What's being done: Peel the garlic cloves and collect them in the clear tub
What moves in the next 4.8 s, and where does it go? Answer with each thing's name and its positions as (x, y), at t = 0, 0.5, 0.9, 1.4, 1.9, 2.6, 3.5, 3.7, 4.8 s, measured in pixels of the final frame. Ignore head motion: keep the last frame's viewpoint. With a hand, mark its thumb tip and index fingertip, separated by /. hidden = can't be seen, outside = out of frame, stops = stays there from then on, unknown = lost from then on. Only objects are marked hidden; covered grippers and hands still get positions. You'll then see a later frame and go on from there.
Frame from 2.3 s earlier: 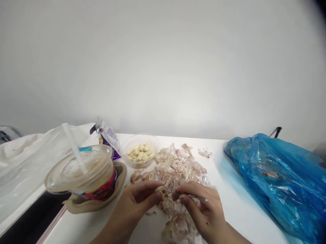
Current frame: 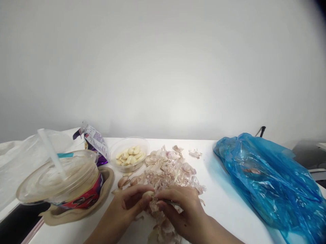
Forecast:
metal tweezers: (169, 201) (169, 200) (169, 200) (168, 202) (169, 204) (168, 210) (167, 209) (167, 209) (164, 216)
right hand: (159, 206)/(153, 201) (160, 205)/(154, 200) (161, 205)/(155, 199) (160, 208)/(154, 199) (160, 209)/(154, 201) (158, 213)/(154, 206) (158, 212)/(152, 204) (159, 213)/(153, 204) (158, 218)/(149, 213)

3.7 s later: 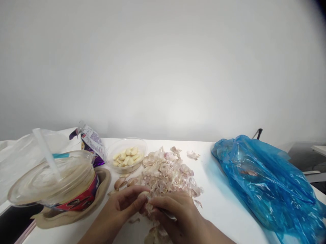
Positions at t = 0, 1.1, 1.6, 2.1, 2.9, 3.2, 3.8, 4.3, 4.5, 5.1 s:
metal tweezers: (164, 211) (160, 219) (159, 219) (157, 223) (151, 220) (156, 218) (162, 214) stops
pale yellow garlic clove: (144, 195) (144, 196) (144, 196) (144, 196) (145, 195) (145, 192) (139, 189) (138, 192) (138, 192) (136, 195)
left hand: (148, 197)/(151, 194) (150, 195)/(150, 192) (149, 196)/(151, 194) (149, 195)/(151, 193) (149, 196)/(152, 192) (147, 194)/(151, 190) (144, 187)/(148, 195) (142, 188)/(149, 192) (142, 190)/(146, 201) (141, 191)/(144, 198)
right hand: (155, 216)/(150, 206) (155, 220)/(145, 216) (156, 221)/(146, 217) (152, 224)/(146, 222) (145, 235)/(143, 227) (151, 225)/(147, 220) (157, 216)/(151, 212) (157, 218)/(149, 207) (159, 219)/(150, 213) (160, 216)/(148, 211)

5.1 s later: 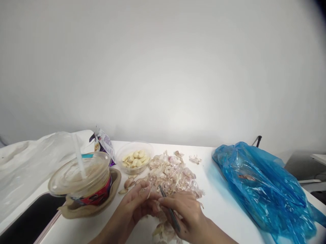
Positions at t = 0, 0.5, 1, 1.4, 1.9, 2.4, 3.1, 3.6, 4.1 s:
metal tweezers: (170, 209) (172, 208) (172, 209) (173, 210) (172, 212) (168, 211) (175, 201) (168, 207) (167, 208)
left hand: (152, 189)/(155, 195) (156, 190)/(153, 191) (150, 183)/(156, 181) (151, 188)/(155, 183) (148, 185)/(155, 184) (151, 187)/(155, 183) (154, 189)/(157, 190) (154, 193)/(158, 185) (152, 192)/(157, 183)
right hand: (169, 211)/(159, 205) (169, 210)/(162, 203) (170, 211)/(161, 203) (171, 214)/(161, 204) (172, 215)/(162, 206) (166, 228)/(160, 212) (174, 209)/(164, 198) (165, 233)/(159, 206) (167, 220)/(159, 208)

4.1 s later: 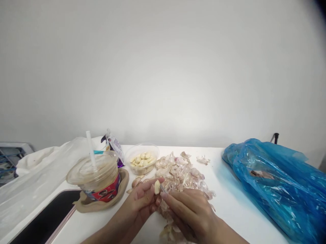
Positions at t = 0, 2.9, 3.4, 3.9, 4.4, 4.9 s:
metal tweezers: (171, 200) hidden hidden hidden hidden (195, 181)
pale yellow garlic clove: (157, 187) hidden hidden hidden (158, 205) (160, 180)

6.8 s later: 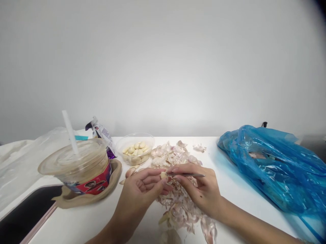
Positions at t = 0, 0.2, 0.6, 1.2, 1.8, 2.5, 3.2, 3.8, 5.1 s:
metal tweezers: (186, 174) (186, 174) (187, 169) (188, 167) (183, 174) (186, 170) (184, 176) (184, 178) hidden
pale yellow garlic clove: (164, 176) (164, 178) (165, 178) (162, 173) (160, 169) (159, 170) (148, 146) hidden hidden
left hand: (169, 181)/(165, 174) (170, 183)/(166, 177) (170, 184)/(168, 178) (166, 174)/(163, 168) (162, 170)/(161, 167) (160, 170)/(160, 169) (152, 149)/(152, 147) (138, 145)/(145, 136) (185, 208)/(187, 203)
right hand: (178, 179)/(172, 173) (178, 179)/(172, 173) (179, 171)/(174, 173) (181, 169)/(175, 170) (176, 177)/(169, 179) (178, 175)/(172, 173) (179, 178)/(172, 176) (179, 180)/(171, 178) (204, 138)/(198, 146)

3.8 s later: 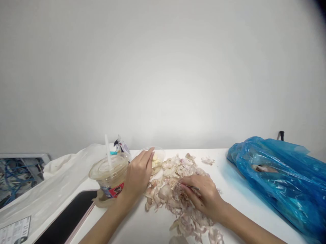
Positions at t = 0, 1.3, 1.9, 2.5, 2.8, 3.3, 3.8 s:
left hand: (153, 158)/(158, 150) (193, 215)/(195, 211) (151, 181)/(151, 187) unknown
right hand: (186, 189)/(180, 187) (208, 151)/(204, 159) (199, 158)/(200, 166) (198, 161)/(198, 169) (196, 167)/(189, 168) (181, 193)/(178, 176) (184, 189)/(177, 180)

